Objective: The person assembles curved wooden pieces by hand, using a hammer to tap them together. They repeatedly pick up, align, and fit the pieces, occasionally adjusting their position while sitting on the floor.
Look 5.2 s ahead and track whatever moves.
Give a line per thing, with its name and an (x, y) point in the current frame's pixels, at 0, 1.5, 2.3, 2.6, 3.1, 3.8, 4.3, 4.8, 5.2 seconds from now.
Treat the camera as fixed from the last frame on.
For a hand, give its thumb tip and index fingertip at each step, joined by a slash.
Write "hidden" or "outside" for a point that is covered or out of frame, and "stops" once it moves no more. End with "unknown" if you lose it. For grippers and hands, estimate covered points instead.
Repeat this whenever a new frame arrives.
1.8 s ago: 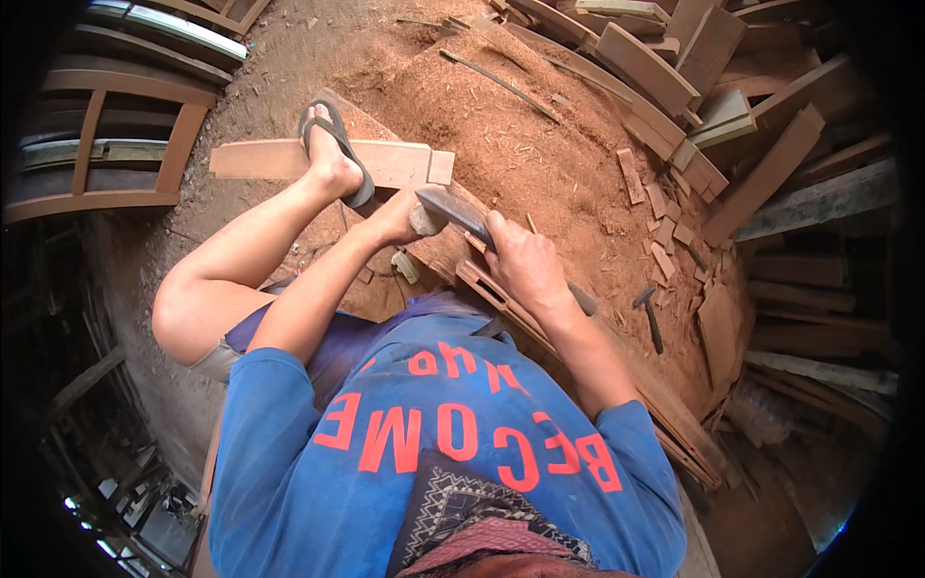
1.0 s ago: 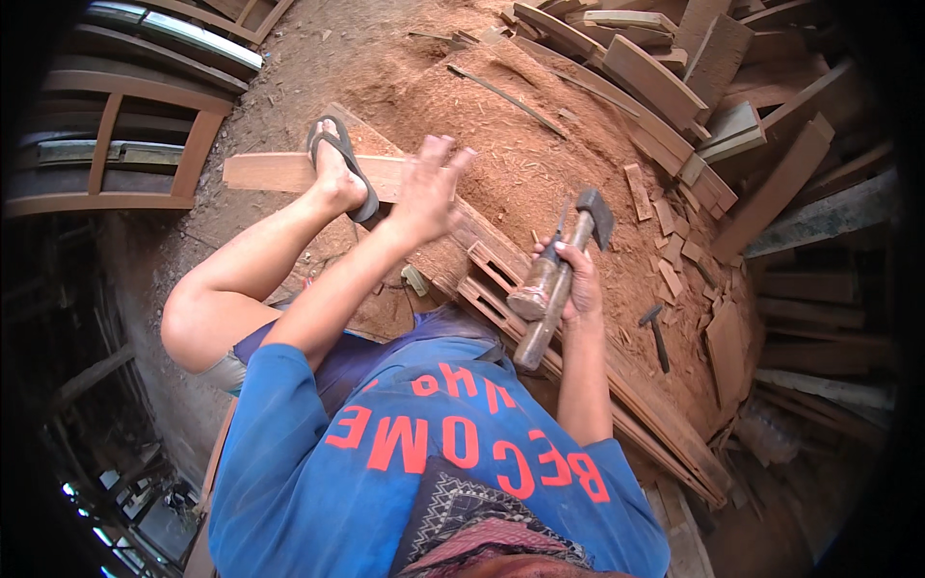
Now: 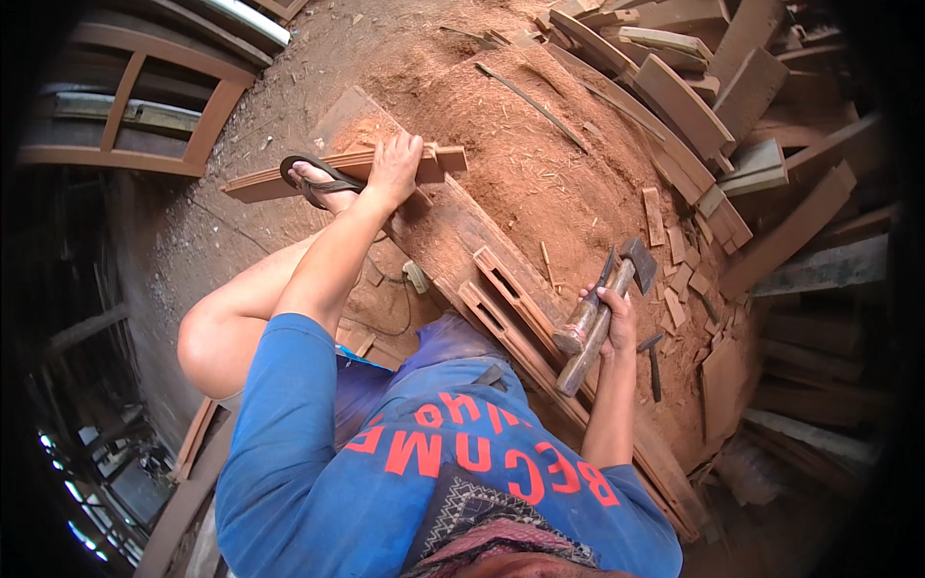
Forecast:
hatchet with wooden handle: (611, 301) (605, 252) (590, 249) (569, 243) (538, 237) (583, 255) (620, 255) (598, 217) (611, 234)
wide chisel: (588, 306) (576, 263) (562, 264) (542, 256) (516, 238) (536, 163) (522, 158) (518, 161) (521, 168)
curved wooden plank with tenons: (344, 171) (358, 159) stops
left hand: (407, 167)/(414, 147) (437, 201)/(460, 172) (437, 205)/(451, 177) (444, 187)/(454, 154) (470, 200)/(506, 161) (561, 181)/(561, 168) (548, 166)/(545, 157) (547, 170)/(545, 159) (549, 172)/(547, 167)
right hand: (600, 290)/(600, 285) (586, 245)/(592, 235) (568, 249)/(575, 235) (548, 236)/(552, 220) (528, 215)/(518, 214) (572, 238)/(576, 243) (613, 235)/(616, 246) (580, 220)/(589, 213) (591, 229)/(602, 231)

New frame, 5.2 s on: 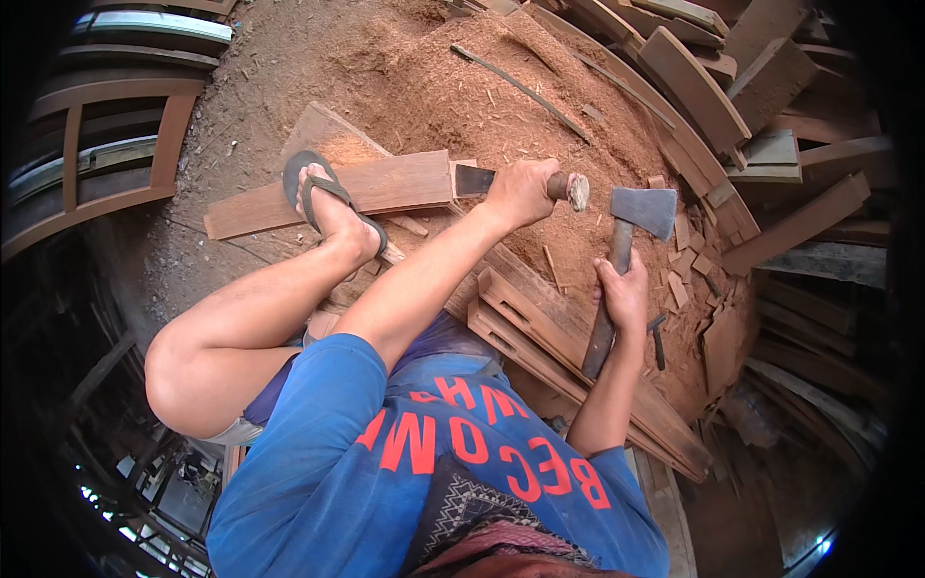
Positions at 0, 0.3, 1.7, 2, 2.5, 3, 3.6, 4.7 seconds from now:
hatchet with wooden handle: (620, 260) (694, 266) (605, 232) (608, 256) (662, 260) (605, 270) (619, 280) (628, 283)
wide chisel: (520, 185) (521, 186) (517, 177) (523, 218) (523, 194) (541, 253) (597, 301) hidden
left hand: (552, 188)/(549, 183) (549, 188)/(548, 181) (542, 183)/(545, 174) (548, 222)/(549, 214) (548, 198)/(550, 188) (565, 262)/(569, 253) (499, 246)/(515, 211) (273, 488)/(245, 470)
right hand: (600, 256)/(611, 255) (661, 251)/(669, 252) (592, 238)/(600, 225) (592, 260)/(599, 250) (635, 250)/(647, 247) (585, 268)/(586, 258) (603, 283)/(615, 272) (492, 155)/(487, 160)

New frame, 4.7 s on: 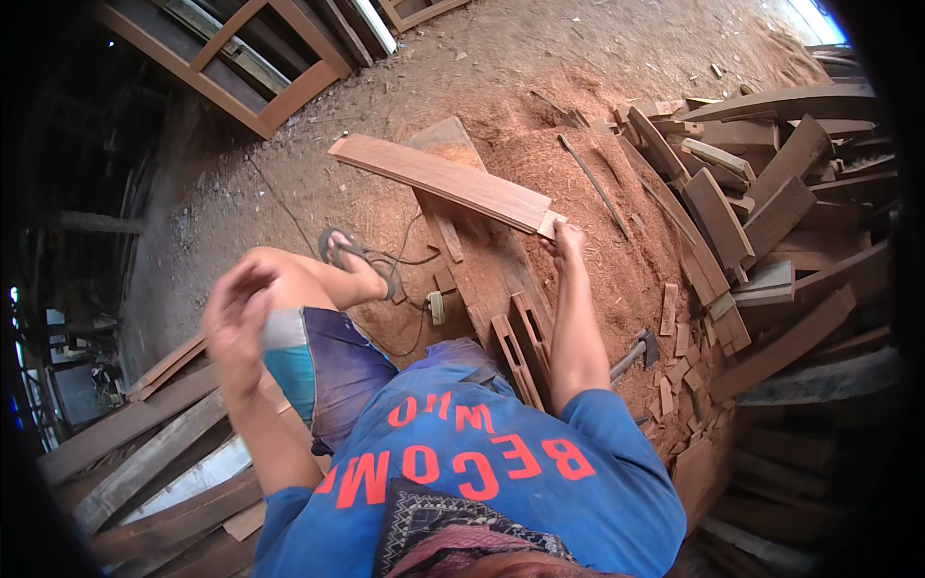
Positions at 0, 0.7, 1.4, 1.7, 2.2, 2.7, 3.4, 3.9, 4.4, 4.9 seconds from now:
curved wooden plank with tenons: (445, 182) (460, 219) (421, 232) (403, 232) (529, 284) (592, 520) (637, 487) (701, 363) (708, 393) (716, 370)
left hand: (267, 292)/(260, 258) (443, 208)/(468, 220) (368, 260)/(383, 281) (356, 259)/(379, 267) (388, 329)/(398, 299) (439, 290)/(441, 274) (491, 314)/(512, 298) (505, 322)/(526, 316) (513, 326)/(528, 325) (507, 331)/(524, 330)
right hand: (558, 218)/(552, 221) (523, 333)/(515, 326) (360, 344)/(364, 298) (330, 368)/(341, 334) (403, 353)/(445, 323) (582, 483)/(617, 476) (576, 447)/(600, 441) (524, 393)/(538, 385) (532, 399)/(541, 395) (530, 397)/(539, 393)

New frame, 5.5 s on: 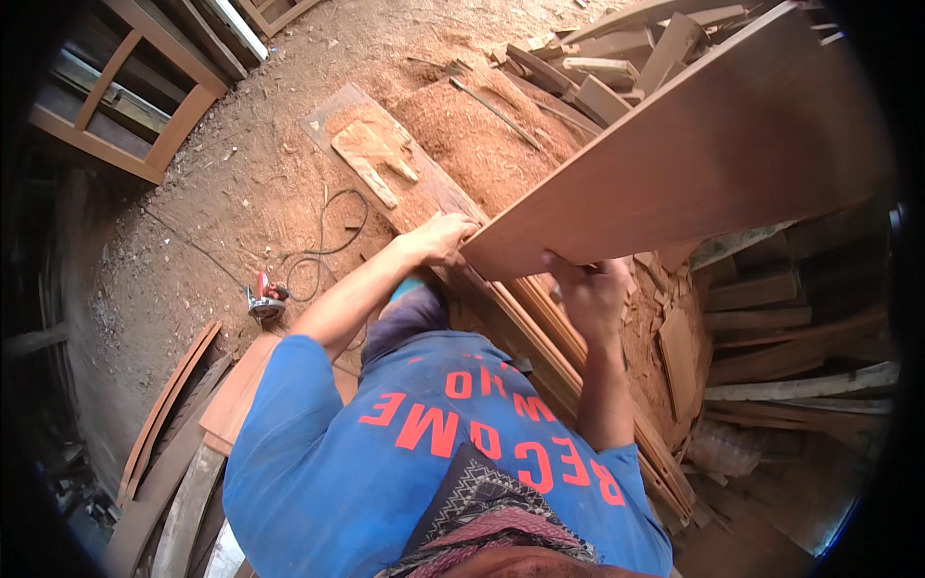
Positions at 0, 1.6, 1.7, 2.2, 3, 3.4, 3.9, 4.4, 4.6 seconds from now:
curved wooden plank with tenons: (679, 166) (369, 151) stops
curved wooden plank with tenons: (719, 196) (719, 196) (719, 196) (718, 191) (737, 365) (684, 450) (663, 500) (720, 494) (735, 496)
left hand: (466, 263)/(477, 234) (345, 338)/(332, 349) (377, 399)/(371, 409) (407, 429)/(398, 429) (589, 345)/(580, 351) (665, 385)/(663, 426) (652, 473)/(664, 444) (665, 463)/(702, 424) (670, 465)/(705, 440)
right hand: (547, 254)/(556, 239) (672, 249)/(678, 250) (683, 228)/(694, 234) (694, 200)/(701, 203) (686, 372)/(695, 368) (678, 425)/(694, 417) (691, 429)/(712, 426) (727, 458)/(734, 425) (723, 470)/(726, 452)

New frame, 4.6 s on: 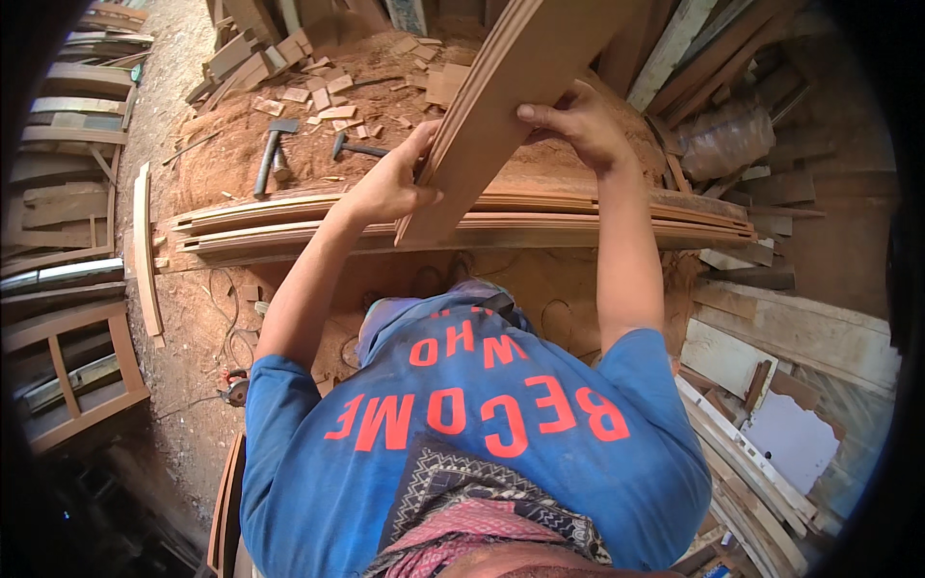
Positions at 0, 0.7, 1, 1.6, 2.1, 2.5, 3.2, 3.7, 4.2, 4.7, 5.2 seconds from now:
curved wooden plank with tenons: (506, 94) (678, 157) (689, 171) (775, 203) (779, 191) (751, 162) (731, 154) (733, 159) (741, 161) (749, 198) (796, 192)
left hand: (441, 198)/(450, 119) (507, 212)/(502, 197) (446, 207)/(451, 209) (516, 247)/(509, 239) (624, 221)/(628, 194) (606, 230)/(611, 208) (588, 227)/(585, 210) (593, 228)/(594, 212) (605, 229)/(601, 211) (668, 145)/(643, 154) (544, 185)/(514, 150)
right hand: (518, 108)/(514, 90) (687, 136)/(683, 130) (703, 155)/(703, 141) (725, 200)/(730, 182) (718, 200)/(722, 182) (685, 216)/(686, 199) (684, 212)/(683, 198) (688, 216)/(689, 197) (689, 219)/(691, 199) (776, 145)/(807, 158) (702, 141)/(703, 113)

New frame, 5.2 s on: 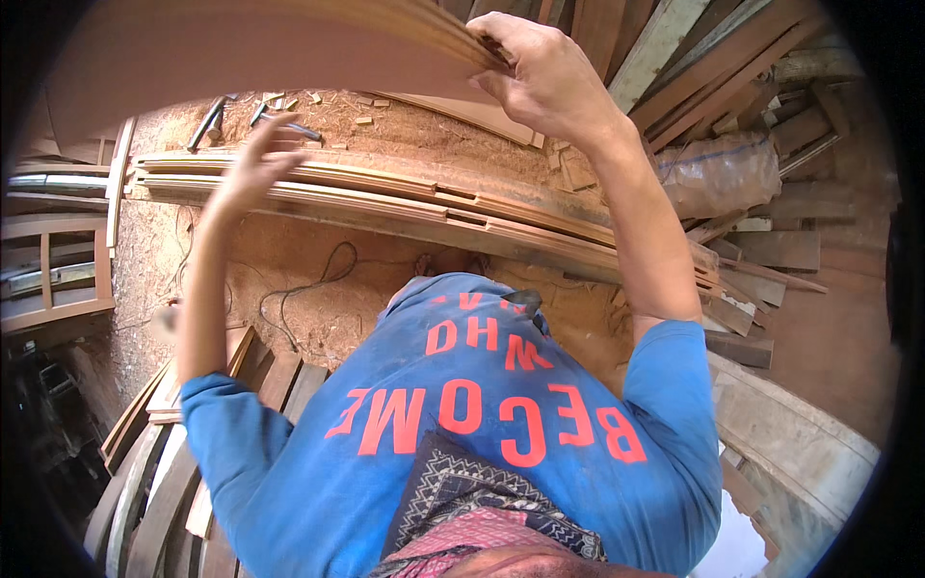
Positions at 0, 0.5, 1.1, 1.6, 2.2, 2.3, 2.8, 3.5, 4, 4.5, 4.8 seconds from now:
curved wooden plank with tenons: (275, 51) (476, 72) (505, 80) (493, 87) (520, 88) (521, 88) (536, 93) (554, 91) (532, 94) (542, 90) (553, 82)
left hand: (297, 153)/(292, 121) (452, 184)/(453, 163) (441, 194)/(446, 176) (443, 189)/(445, 178) (440, 195)/(443, 180) stops
right hand: (472, 77)/(471, 35) (490, 111)/(503, 75) (494, 155)/(499, 124) (490, 156)/(496, 122) (496, 167)/(500, 139) (497, 165)/(499, 139) (493, 166)/(503, 142) (496, 172)/(505, 148) (488, 169)/(499, 146) (477, 202)/(472, 181) (473, 203)/(471, 186)

